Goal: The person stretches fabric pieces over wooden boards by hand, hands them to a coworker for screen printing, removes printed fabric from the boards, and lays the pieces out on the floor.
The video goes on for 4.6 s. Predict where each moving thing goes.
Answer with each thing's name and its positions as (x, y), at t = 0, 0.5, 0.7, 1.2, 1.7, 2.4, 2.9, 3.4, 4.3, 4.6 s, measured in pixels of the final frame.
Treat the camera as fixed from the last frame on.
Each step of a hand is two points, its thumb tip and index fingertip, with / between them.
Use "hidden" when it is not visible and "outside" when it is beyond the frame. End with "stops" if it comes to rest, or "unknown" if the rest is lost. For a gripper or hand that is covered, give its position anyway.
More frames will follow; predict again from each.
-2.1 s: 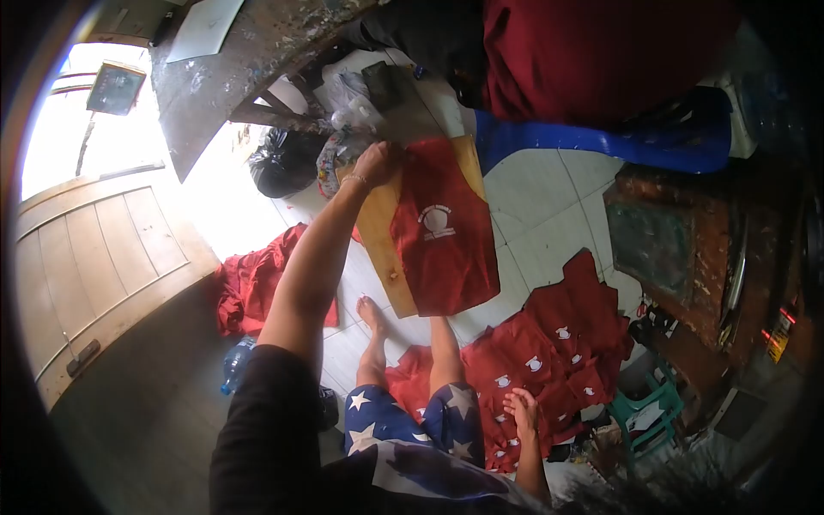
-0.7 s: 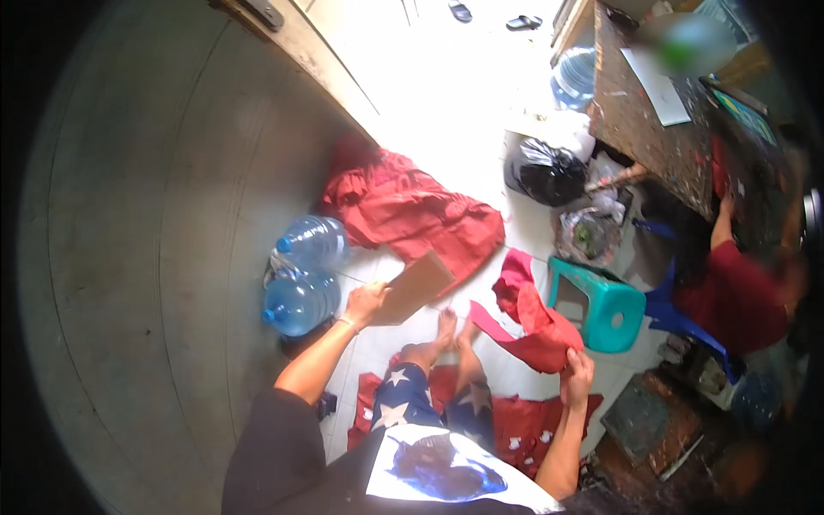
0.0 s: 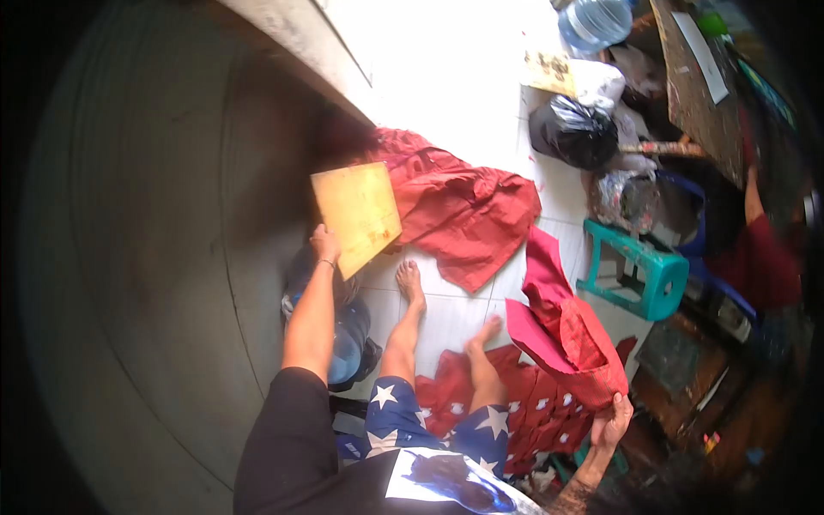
red fabric piece with white logo: (566, 328) (563, 383) (558, 394) (541, 447) (521, 448) (533, 450) (574, 467) outside outside outside
left hand: (331, 228)/(327, 232) (525, 292)/(518, 275) (578, 360)/(582, 342) (458, 397)/(453, 385) (501, 461)/(502, 442) (537, 459)/(534, 447) (616, 495)/(617, 479) outside outside outside
right hand: (617, 395)/(614, 387) (624, 454)/(622, 473) (620, 486)/(617, 499) outside outside outside outside unknown

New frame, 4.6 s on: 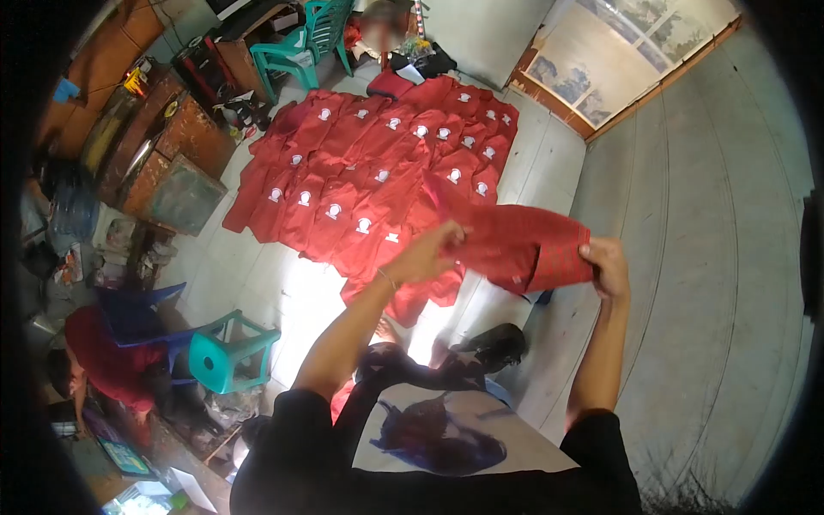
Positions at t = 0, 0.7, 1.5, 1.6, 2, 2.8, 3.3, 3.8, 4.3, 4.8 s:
yellow wooden board: (411, 457) (411, 457) (411, 457) (411, 457) (411, 457) (411, 457) (411, 457) (411, 457) (393, 456) (340, 411)
red fabric piece with white logo: (518, 245) (481, 276) (449, 265) (442, 266) (402, 240) (438, 241) (427, 269) (427, 269) (427, 269) hidden
left hand: (458, 256)/(466, 249) (443, 243)/(429, 228) (429, 257)/(425, 258) (428, 250)/(417, 251) (357, 191)/(355, 197) (434, 223)/(425, 223) (430, 348)/(432, 346) (411, 444)/(417, 434) (406, 440)/(403, 435) (374, 412)/(377, 402)
right hand: (581, 245)/(577, 254) (551, 244)/(549, 252) (527, 230)/(541, 241) (514, 226)/(528, 237) (449, 195)/(446, 201) (459, 201)/(456, 204) (460, 229)/(458, 229) (439, 347)/(439, 343) (369, 411)/(366, 406) (331, 383)/(329, 378)

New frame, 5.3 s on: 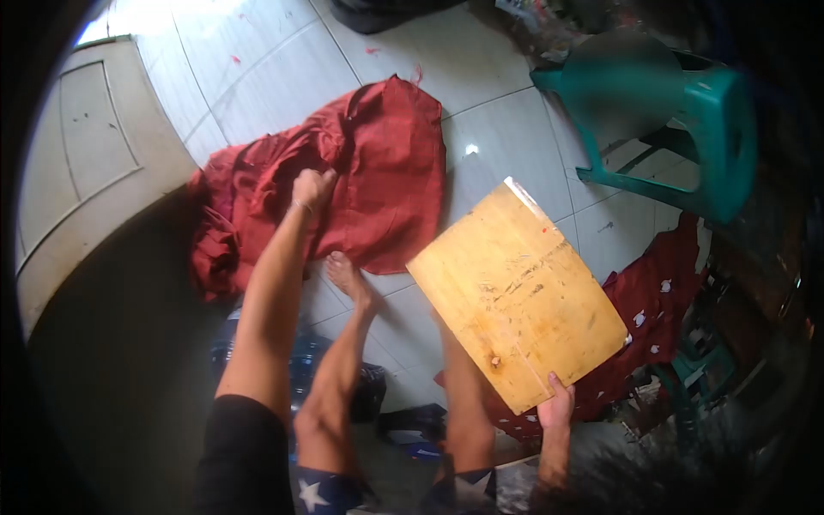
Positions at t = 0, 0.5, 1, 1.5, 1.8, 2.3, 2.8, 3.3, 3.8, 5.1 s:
yellow wooden board: (518, 296) (512, 304) (346, 341) (147, 445) hidden hidden hidden hidden hidden hidden
plain red fabric piece: (360, 180) (358, 174) (267, 178) hidden hidden hidden hidden hidden hidden hidden
left hand: (336, 174)/(321, 181) (308, 126)/(309, 123) (141, 312)/(142, 259) unknown
right hand: (550, 375)/(555, 360) (553, 373)/(553, 360) (480, 401)/(454, 389) outside/(298, 506) outside unknown

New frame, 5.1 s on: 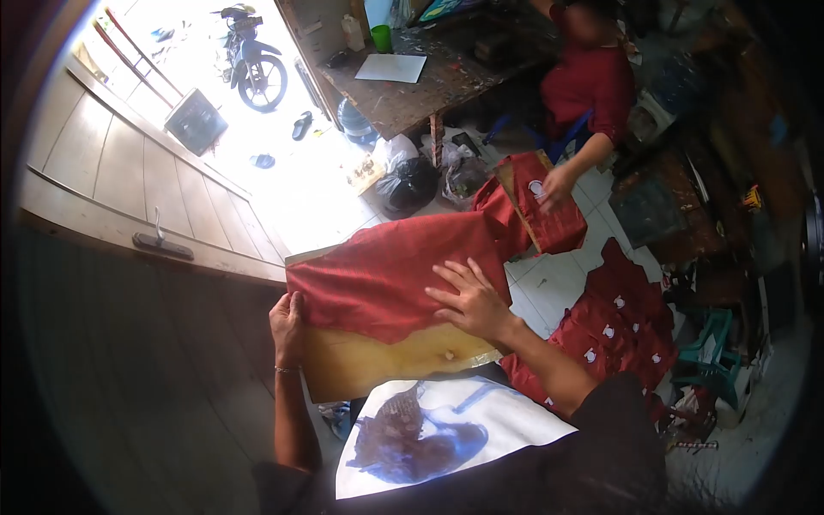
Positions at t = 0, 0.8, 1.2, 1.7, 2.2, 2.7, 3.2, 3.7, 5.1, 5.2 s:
yellow wooden board: (397, 328) (403, 299) (406, 293) (397, 289) (421, 280) (414, 288) (415, 285) (417, 282) (400, 285) (397, 284)
plain red fabric piece: (399, 277) (413, 285) (412, 284) (404, 290) (425, 281) (425, 284) (426, 288) (425, 281) (409, 283) (406, 281)
left hand: (298, 292)/(309, 292) (299, 273)/(305, 268) (291, 276)/(296, 265) (259, 278)/(269, 277) (313, 295)/(323, 307) (305, 300)/(326, 312) (303, 303)/(308, 290) (296, 302)/(317, 302) (294, 305)/(305, 296) (293, 304)/(305, 297)
right hand: (439, 317)/(431, 290) (448, 348)/(441, 336) (485, 201)/(500, 156) (492, 231)/(487, 230) (538, 233)/(548, 214) (548, 286)/(542, 288) (547, 287)/(546, 290) (560, 258)/(561, 239) (489, 294)/(539, 225) (494, 285)/(545, 203)

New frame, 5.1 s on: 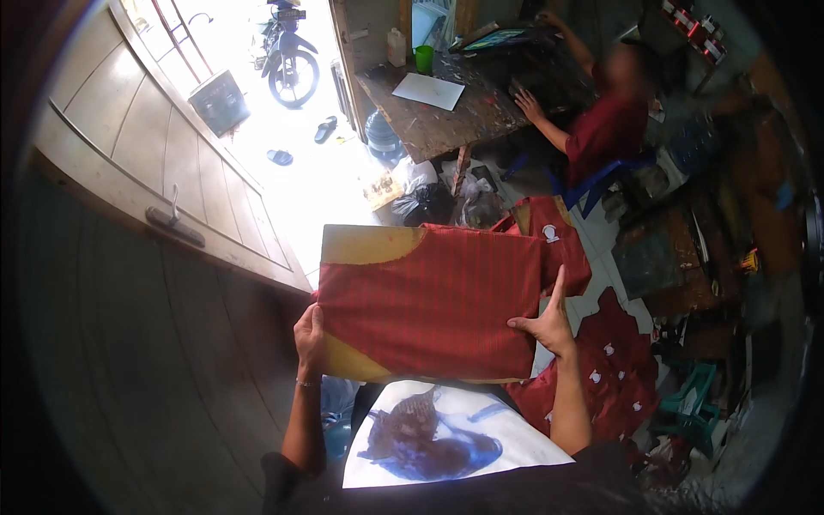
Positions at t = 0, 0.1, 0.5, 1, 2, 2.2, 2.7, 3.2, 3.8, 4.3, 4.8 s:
yellow wooden board: (429, 304) (428, 302) (423, 266) (438, 251) (392, 201) (394, 186) (461, 114) (561, 111) (490, 98) (502, 95) (521, 86)
plain red fabric piece: (438, 303) (437, 301) (433, 269) (443, 257) (296, 180) (298, 156) (424, 101) (500, 66) (465, 66) (485, 66) (516, 72)
left hand: (317, 306)/(329, 300) (318, 306)/(329, 300) (305, 276)/(315, 270) (313, 259)/(323, 255) (311, 179)/(321, 178) (320, 236)/(327, 238) (473, 263)/(489, 274) (397, 136)/(402, 130) (397, 100)/(396, 94) (420, 69)/(426, 73) (468, 62)/(472, 63)
right hand: (509, 322)/(560, 267) (515, 315)/(571, 248) (517, 251)/(530, 236) (509, 167)/(514, 154) (461, 166)/(465, 185) (465, 152)/(463, 170) (523, 80)/(515, 93) (624, 107)/(613, 113) (529, 107)/(523, 115) (530, 112)/(526, 119) (547, 104)/(541, 109)

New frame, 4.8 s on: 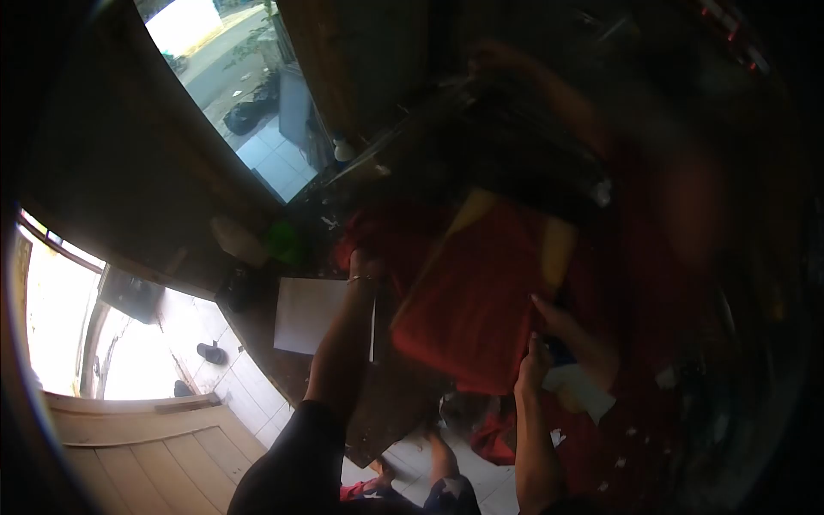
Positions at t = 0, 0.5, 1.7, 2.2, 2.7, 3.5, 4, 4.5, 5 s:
yellow wooden board: (479, 290) (476, 214) hidden hidden hidden hidden hidden hidden hidden
plain red fabric piece: (466, 290) (470, 218) hidden (407, 317) hidden hidden hidden hidden hidden
yellow wooden board: hidden hidden (550, 440) (550, 440) (550, 440) (521, 508) outside outside outside
red fabric piece with white logo: (539, 437) (539, 437) (539, 437) (539, 437) (541, 438) (517, 457) (506, 468) (505, 496) outside
left hand: (362, 233)/(371, 226) (429, 161)/(421, 162) outside/(420, 514) outside (498, 463)/(494, 457) outside outside outside outside
right hand: (538, 338)/(528, 344) (513, 243)/(507, 243) (491, 441)/(488, 439) outside (554, 505)/(552, 503) (548, 492)/(548, 489) outside outside outside

